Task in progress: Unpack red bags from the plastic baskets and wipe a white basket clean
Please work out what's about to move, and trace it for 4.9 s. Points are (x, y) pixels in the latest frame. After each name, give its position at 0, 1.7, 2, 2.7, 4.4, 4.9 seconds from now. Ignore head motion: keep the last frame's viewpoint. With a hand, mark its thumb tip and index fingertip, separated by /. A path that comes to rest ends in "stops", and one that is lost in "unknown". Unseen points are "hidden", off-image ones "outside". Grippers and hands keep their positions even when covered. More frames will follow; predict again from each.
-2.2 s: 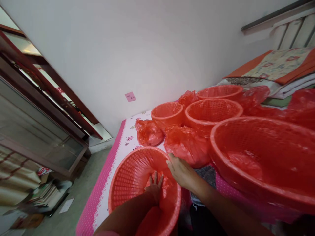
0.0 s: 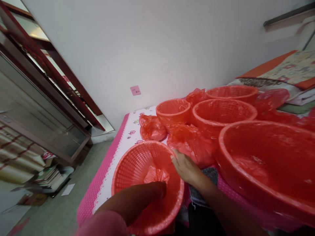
small plastic basket lined with a red bag: (148, 185) (149, 190) (148, 188) (150, 186) (153, 186) (154, 187)
right hand: (174, 157)/(172, 156) (173, 157)/(171, 158) (173, 156)/(170, 156) (173, 155)/(171, 155) (155, 196)/(154, 187) unknown

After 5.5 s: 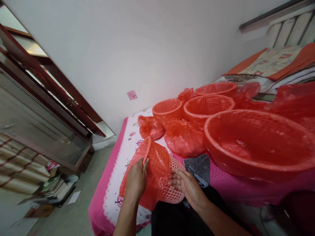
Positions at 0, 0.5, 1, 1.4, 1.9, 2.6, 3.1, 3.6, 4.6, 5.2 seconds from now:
small plastic basket lined with a red bag: (155, 175) (154, 176) (154, 176) (154, 155) (148, 163) (156, 171) (145, 171) (163, 170) stops
left hand: (147, 160)/(147, 168) (148, 161)/(149, 168) (146, 161)/(147, 169) (145, 161)/(147, 165) (150, 174)/(152, 166) (189, 190)/(182, 169) (142, 173)/(143, 173) (147, 178)/(147, 172) (147, 179)/(150, 176) (151, 175)/(152, 176)
right hand: (172, 169)/(173, 173) (172, 166)/(172, 171) (179, 166)/(179, 170) (172, 174)/(172, 169) (175, 185)/(174, 179) (193, 158)/(188, 157) (182, 164)/(177, 167) (169, 172)/(169, 173) (172, 176)/(172, 175) (185, 165)/(180, 153)

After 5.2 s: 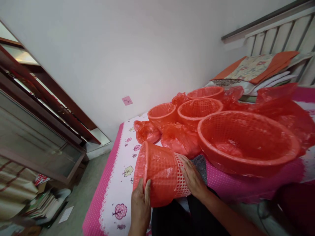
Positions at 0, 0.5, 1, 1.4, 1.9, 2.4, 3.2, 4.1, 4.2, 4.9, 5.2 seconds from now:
small plastic basket lined with a red bag: (161, 174) (162, 178) (163, 179) (164, 180) (166, 180) (166, 181) (163, 193) (166, 195) (167, 195) stops
left hand: (149, 180)/(151, 182) (144, 163)/(141, 160) (148, 165)/(149, 173) (154, 176)/(154, 176) (154, 182)/(155, 178) (152, 184)/(155, 187) (145, 169)/(145, 175) (148, 177)/(148, 182) (150, 179)/(149, 181) (153, 184)/(149, 182) (152, 185)/(149, 183)
right hand: (182, 167)/(177, 156) (180, 171)/(179, 158) (184, 169)/(179, 166) (175, 170)/(175, 171) (179, 168)/(181, 171) (187, 171)/(184, 162) (182, 180)/(177, 170) (176, 170)/(174, 176) (172, 171)/(169, 175) (173, 170)/(178, 175) (183, 166)/(184, 167)

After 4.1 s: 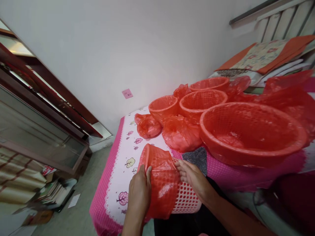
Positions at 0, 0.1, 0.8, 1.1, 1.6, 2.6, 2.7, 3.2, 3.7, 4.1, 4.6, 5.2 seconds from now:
small plastic basket lined with a red bag: (167, 184) (168, 184) (169, 185) (169, 185) (168, 181) (165, 171) (164, 171) (167, 170) (167, 170) (169, 169) (168, 170) (168, 172)
left hand: (149, 167)/(149, 172) (152, 170)/(150, 172) (154, 174)/(151, 172) (153, 175)/(150, 173) (150, 177)/(149, 175) (152, 166)/(152, 168) (154, 167)/(155, 170) (157, 170)/(158, 172) (156, 170)/(156, 173) (156, 170)/(155, 172) (154, 171)/(154, 172) (157, 176)/(156, 174)
right hand: (178, 160)/(175, 166) (173, 162)/(170, 166) (174, 161)/(178, 165) (184, 157)/(185, 159) (191, 167)/(188, 162) (181, 164)/(178, 151) (182, 163)/(178, 151) (184, 167)/(179, 168) (187, 162)/(186, 169) (179, 173)/(184, 179) (177, 174)/(183, 180) (184, 159)/(187, 167)

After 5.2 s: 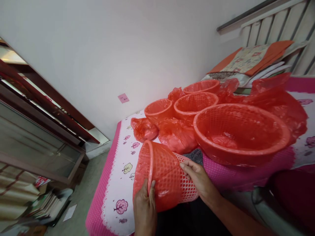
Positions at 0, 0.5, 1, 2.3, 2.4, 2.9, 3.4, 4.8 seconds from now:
small plastic basket lined with a red bag: (164, 177) (162, 178) (164, 178) (166, 187) (166, 188) (167, 188) (166, 189) (161, 182)
left hand: (153, 182)/(152, 180) (152, 187)/(153, 189) (155, 187)/(156, 189) (154, 170)/(155, 173) (157, 172)/(157, 174) (156, 170)/(157, 175) (151, 171)/(152, 173) (147, 167)/(137, 159)
right hand: (179, 163)/(183, 170) (182, 175)/(177, 160) (189, 179)/(181, 167) (179, 175)/(175, 187) (175, 178)/(172, 185) (180, 167)/(180, 176) (184, 172)/(181, 170) (179, 191)/(173, 174)

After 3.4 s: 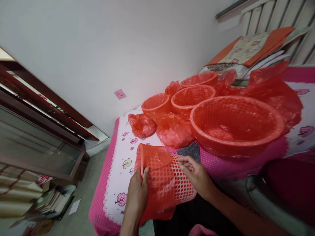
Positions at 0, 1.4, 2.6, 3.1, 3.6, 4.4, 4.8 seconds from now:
small plastic basket lined with a red bag: (162, 182) (158, 175) (158, 178) (160, 180) stops
left hand: (148, 165)/(149, 167) (144, 161)/(133, 154) (142, 163)/(144, 167) (146, 167)/(145, 165) (145, 167)/(147, 168) (146, 170)/(144, 167) (146, 171)/(143, 168)
right hand: (180, 165)/(177, 163) (176, 183)/(170, 167) (169, 174)/(175, 181) (169, 161)/(170, 165) (172, 163)/(174, 173) (173, 160)/(178, 165) (170, 178)/(163, 160)

